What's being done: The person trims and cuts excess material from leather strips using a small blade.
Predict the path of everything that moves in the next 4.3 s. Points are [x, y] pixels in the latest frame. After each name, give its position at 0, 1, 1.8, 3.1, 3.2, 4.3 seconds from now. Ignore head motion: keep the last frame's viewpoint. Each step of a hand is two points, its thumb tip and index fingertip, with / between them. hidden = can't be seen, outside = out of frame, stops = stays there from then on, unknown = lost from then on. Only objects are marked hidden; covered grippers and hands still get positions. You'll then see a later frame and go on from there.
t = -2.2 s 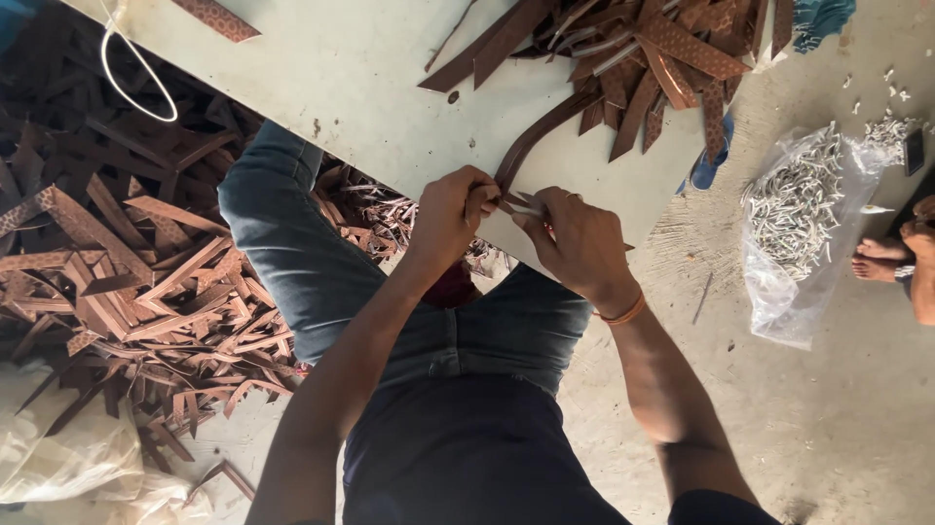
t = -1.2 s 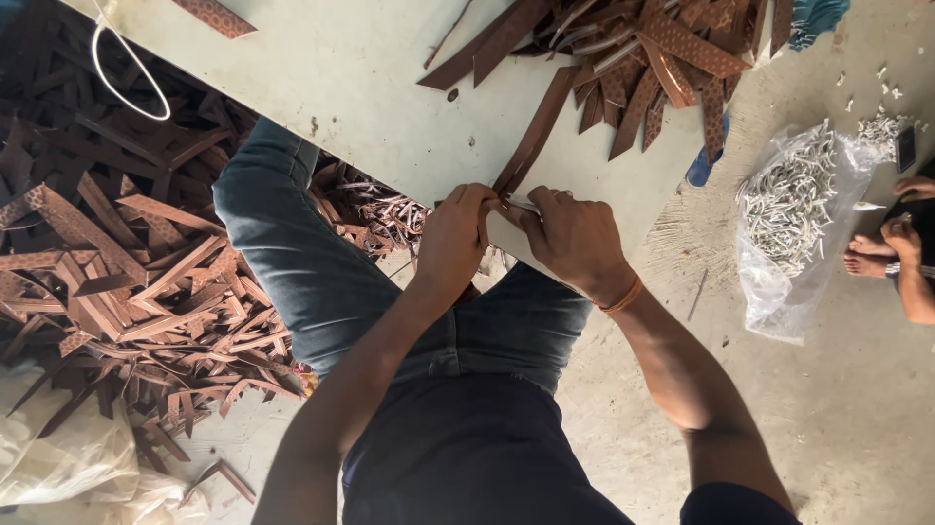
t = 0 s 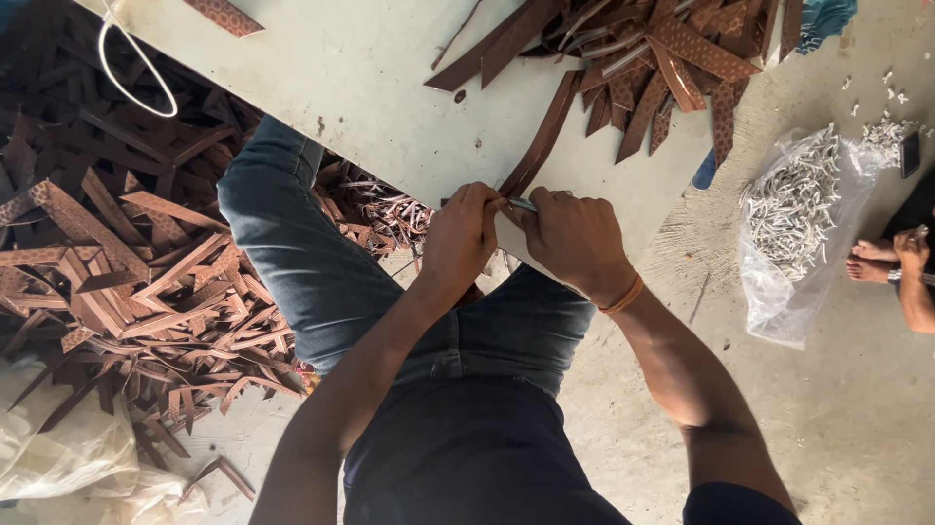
small metal thread snips: [523, 206] [518, 203] [511, 205] [511, 201] [520, 209] [670, 60]
V-shaped brown leather strap: [533, 157] [523, 153] [521, 152] [510, 152] [509, 152] hidden
left hand: [496, 201]/[492, 201] [489, 208]/[488, 200] [478, 193]/[479, 193] [465, 210]/[468, 196] [464, 210]/[462, 202] [432, 239]/[425, 231]
right hand: [515, 208]/[544, 215] [512, 207]/[536, 210] [510, 212]/[530, 213] [508, 207]/[527, 206] [509, 212]/[527, 203] [669, 57]/[695, 28]

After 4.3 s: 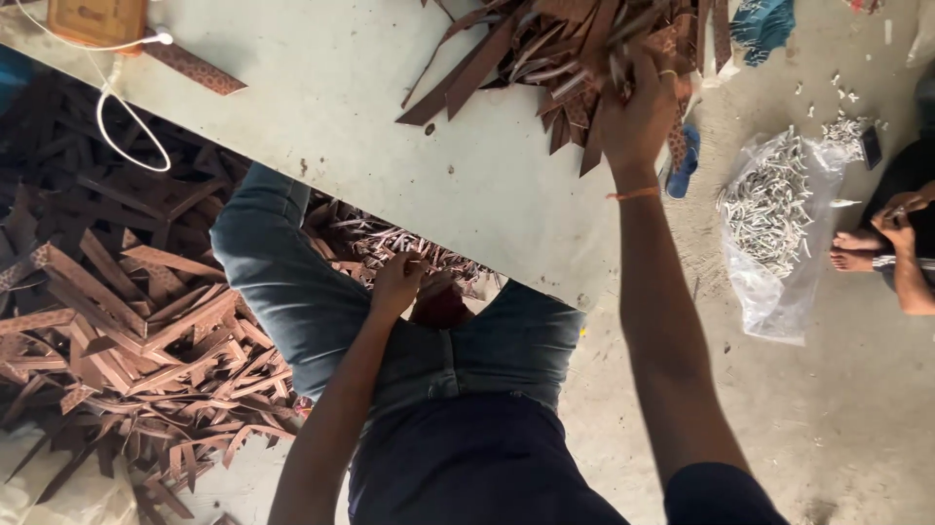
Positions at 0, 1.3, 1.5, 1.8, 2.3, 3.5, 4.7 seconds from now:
small metal thread snips: [619, 73] [541, 253] [550, 249] [554, 204] [516, 234] [506, 216] [505, 215]
V-shaped brown leather strap: [611, 51] [479, 172] [483, 172] [491, 170] [493, 171] [500, 173] [501, 175]
thin brown leather offcut: hidden [512, 185] [518, 186] [516, 198] hidden hidden [448, 235]
left hand: [425, 263]/[418, 256] [473, 206]/[451, 185] [469, 203]/[463, 187] [484, 216]/[482, 202] [486, 236]/[486, 205] [482, 218]/[481, 206] [481, 244]/[491, 218]
right hand: [618, 70]/[636, 43] [531, 250]/[537, 226] [537, 241]/[544, 221] [554, 205]/[552, 181] [491, 236]/[491, 232] [507, 221]/[527, 223] [508, 223]/[525, 224]

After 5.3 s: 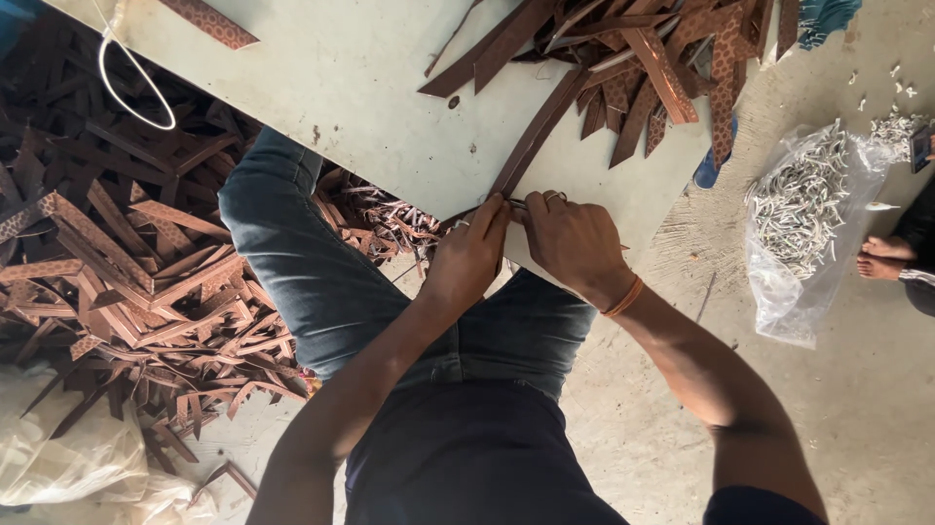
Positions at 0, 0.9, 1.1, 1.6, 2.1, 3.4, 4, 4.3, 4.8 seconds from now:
small metal thread snips: [519, 204] [517, 207] [515, 207] [515, 205] [507, 202] [514, 219] [497, 205] [506, 209] [515, 217]
thin brown leather offcut: [457, 220] hidden hidden hidden hidden [446, 169] [426, 168] [411, 192] [372, 225]
left hand: [495, 232]/[504, 205] [486, 204]/[488, 194] [487, 207]/[491, 199] [480, 196]/[486, 193] [477, 198]/[483, 193] [473, 186]/[468, 189] [459, 182]/[461, 187] [416, 191]/[424, 184] [393, 223]/[400, 224]
right hand: [517, 213]/[540, 217] [521, 215]/[538, 214] [518, 213]/[537, 210] [521, 212]/[535, 211] [509, 210]/[533, 213] [500, 224]/[525, 221] [490, 206]/[517, 215] [492, 215]/[517, 204] [496, 228]/[514, 202]

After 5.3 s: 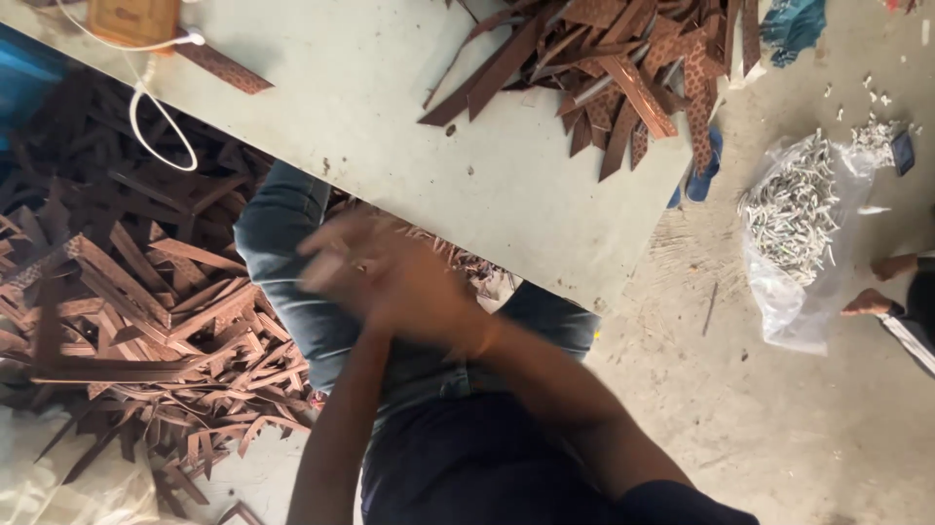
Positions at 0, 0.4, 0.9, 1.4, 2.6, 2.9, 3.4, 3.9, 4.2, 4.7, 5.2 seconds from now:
small metal thread snips: [365, 268] [616, 132] [556, 209] [542, 226] [559, 221] [560, 236] [585, 232] [592, 243] [591, 239] [481, 248] [583, 146]
V-shaped brown leather strap: hidden [619, 72] [536, 184] [535, 182] [533, 188] [527, 197] [554, 198] [553, 206] [544, 206] [434, 207] hidden
thin brown leather offcut: hidden hidden hidden hidden [285, 255] [313, 251] [356, 244] [439, 234] [434, 281] hidden hidden
left hand: [423, 252]/[415, 247] [433, 270]/[431, 268] [508, 226]/[509, 202] [514, 230]/[518, 208] [289, 249]/[298, 237] [486, 244]/[474, 228] [406, 239]/[413, 240] [478, 255]/[477, 259] [428, 270]/[429, 267] [409, 257]/[409, 248] [414, 258]/[414, 251]
right hand: [356, 278]/[351, 221] [588, 131]/[605, 133] [531, 212]/[547, 218] [521, 226]/[536, 218] [538, 216]/[558, 208] [535, 233]/[547, 225] [563, 228]/[573, 220] [560, 242]/[566, 235] [554, 237]/[559, 232] [438, 258]/[441, 246] [449, 264]/[438, 250]

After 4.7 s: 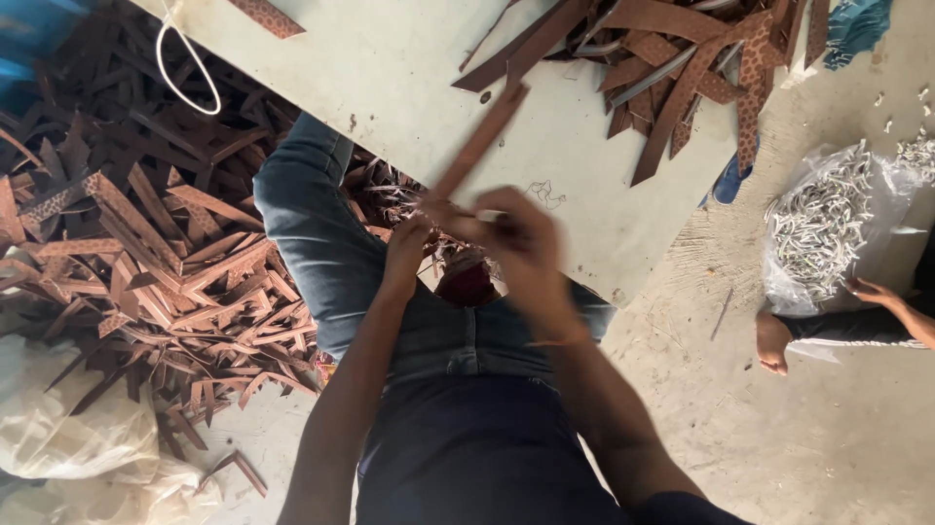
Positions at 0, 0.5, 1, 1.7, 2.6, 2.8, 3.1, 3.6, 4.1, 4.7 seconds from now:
small metal thread snips: [500, 225] [617, 127] [706, 53] [585, 204] [572, 217] [598, 214] [578, 215] [566, 220] [553, 209] [551, 210]
V-shaped brown leather strap: hidden hidden [695, 44] [524, 178] [547, 160] [548, 161] [547, 161] [555, 161] stops
left hand: [424, 231]/[424, 221] [428, 232]/[429, 225] [433, 224]/[439, 230] [474, 242]/[469, 235] [525, 219]/[532, 193] [526, 203]/[533, 193] [521, 203]/[526, 190] [520, 195]/[525, 190] [523, 204]/[526, 194] [516, 193]/[514, 193]
right hand: [454, 231]/[458, 218] [464, 240]/[454, 224] [686, 64]/[722, 44] [565, 204]/[579, 186] [548, 217]/[555, 202] [569, 201]/[575, 195] [561, 211]/[574, 195] [549, 227]/[567, 211] [550, 213]/[571, 218] [552, 213]/[566, 214]

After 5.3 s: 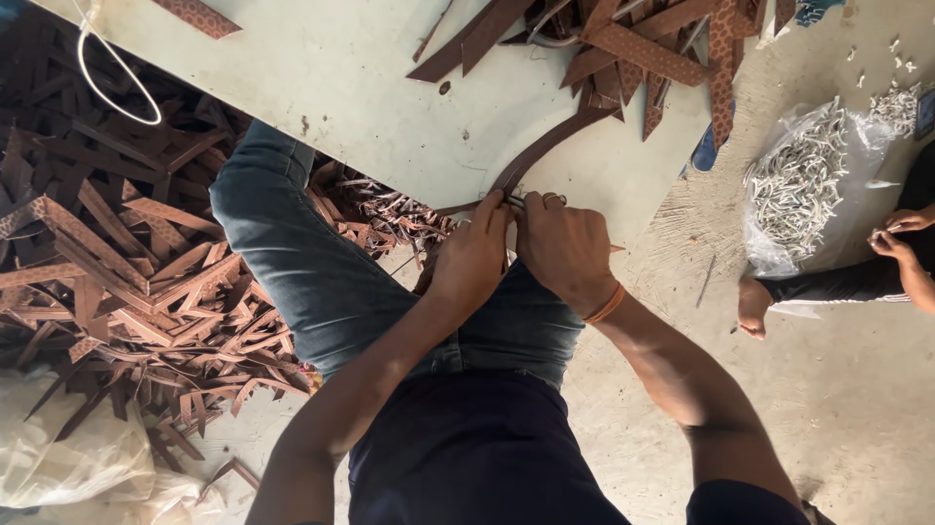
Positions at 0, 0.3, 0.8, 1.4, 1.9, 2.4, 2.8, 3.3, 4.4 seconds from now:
small metal thread snips: [516, 203] [523, 214] [514, 212] [514, 208] [514, 213] [501, 205] [505, 204] [500, 206] [521, 225]
V-shaped brown leather strap: [522, 163] [527, 174] [526, 170] [527, 171] [520, 170] [522, 171] [521, 171] [517, 173] [515, 188]
thin brown leather offcut: [460, 209] [453, 198] hidden hidden [446, 185] [449, 186] [468, 191] [461, 183] [458, 186]
left hand: [498, 233]/[502, 210] [486, 199]/[490, 192] [480, 185]/[483, 193] [480, 192]/[483, 196] [483, 197]/[477, 190] [478, 187]/[473, 186] [475, 186]/[466, 187] [454, 171]/[458, 187] [442, 174]/[455, 185]
right hand: [519, 210]/[535, 217] [521, 218]/[540, 220] [517, 217]/[535, 219] [508, 210]/[524, 202] [514, 221]/[526, 208] [503, 208]/[518, 200] [502, 209]/[524, 199] [495, 215]/[521, 207] [492, 231]/[525, 199]

